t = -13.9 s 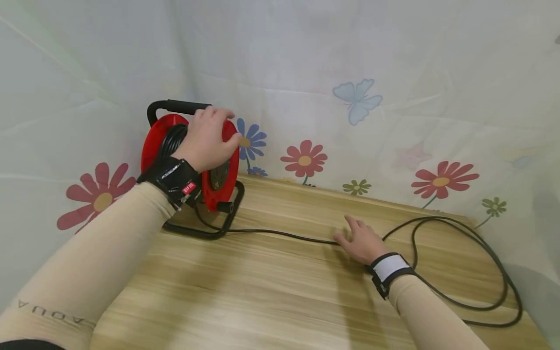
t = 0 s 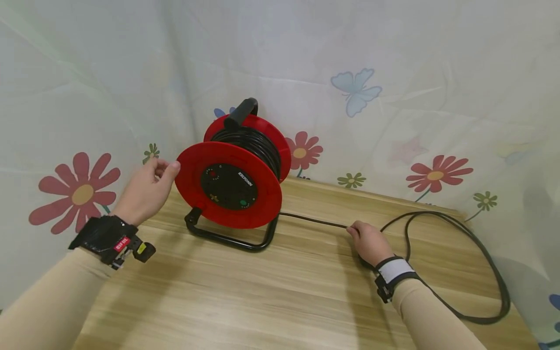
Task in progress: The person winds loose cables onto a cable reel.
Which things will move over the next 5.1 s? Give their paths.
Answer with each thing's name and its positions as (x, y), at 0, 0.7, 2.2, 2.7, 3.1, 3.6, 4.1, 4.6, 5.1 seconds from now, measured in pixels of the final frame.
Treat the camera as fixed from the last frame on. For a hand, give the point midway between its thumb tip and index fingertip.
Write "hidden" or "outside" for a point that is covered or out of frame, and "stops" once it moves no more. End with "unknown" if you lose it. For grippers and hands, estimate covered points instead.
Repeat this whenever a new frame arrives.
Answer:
left hand: (182, 167) (195, 213) (205, 218) (201, 216) (194, 207) (191, 200) (189, 194) (188, 190) (188, 185)
right hand: (351, 229) (352, 229) (355, 230) (360, 227) (362, 229) (359, 231) (354, 232) (349, 231) (343, 229)

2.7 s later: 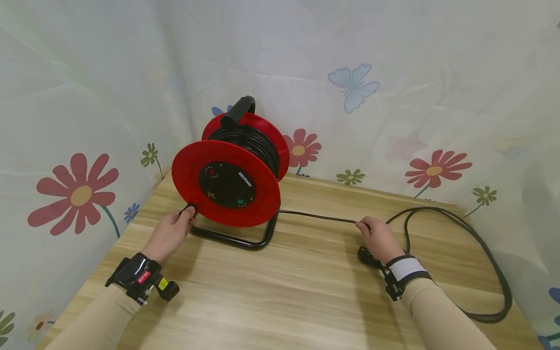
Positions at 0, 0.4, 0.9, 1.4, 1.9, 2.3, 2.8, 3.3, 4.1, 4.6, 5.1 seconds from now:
left hand: (200, 215) (193, 206) (190, 199) (187, 193) (186, 189) (186, 184) (185, 180) (186, 178) (192, 176) (195, 174) (203, 167)
right hand: (359, 224) (361, 226) (358, 228) (353, 229) (349, 228) (343, 227) (337, 227) (331, 230) (322, 231) (318, 232) (315, 231)

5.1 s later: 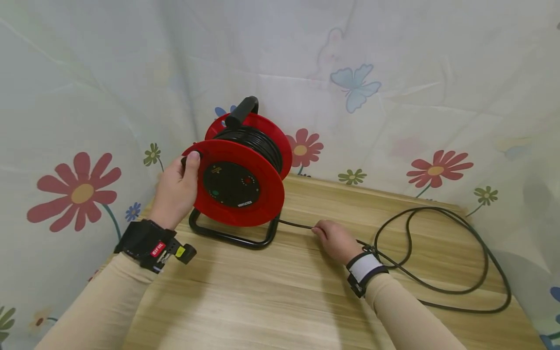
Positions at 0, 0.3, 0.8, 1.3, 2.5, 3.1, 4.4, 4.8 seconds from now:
left hand: (208, 162) (209, 163) (214, 161) (222, 161) (244, 169) (244, 169) (248, 171) (251, 173)
right hand: (317, 229) (313, 229) (308, 229) (301, 229) (295, 227) (360, 223) (406, 237) (405, 237)

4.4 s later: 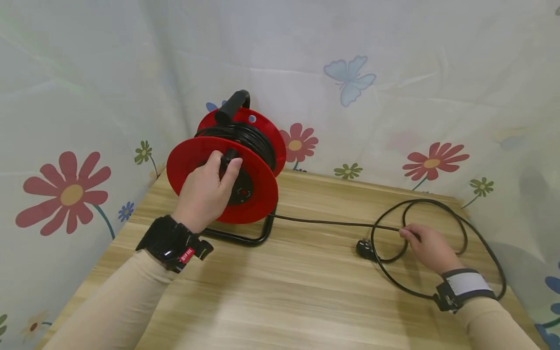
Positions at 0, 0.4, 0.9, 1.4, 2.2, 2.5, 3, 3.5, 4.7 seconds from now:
left hand: (239, 170) (242, 172) (248, 176) (253, 180) (262, 186) (264, 189) (268, 195) (270, 199) (272, 218)
right hand: (400, 231) (399, 231) (397, 230) (394, 228) (387, 228) (385, 228) (380, 227) (376, 227) (361, 224)

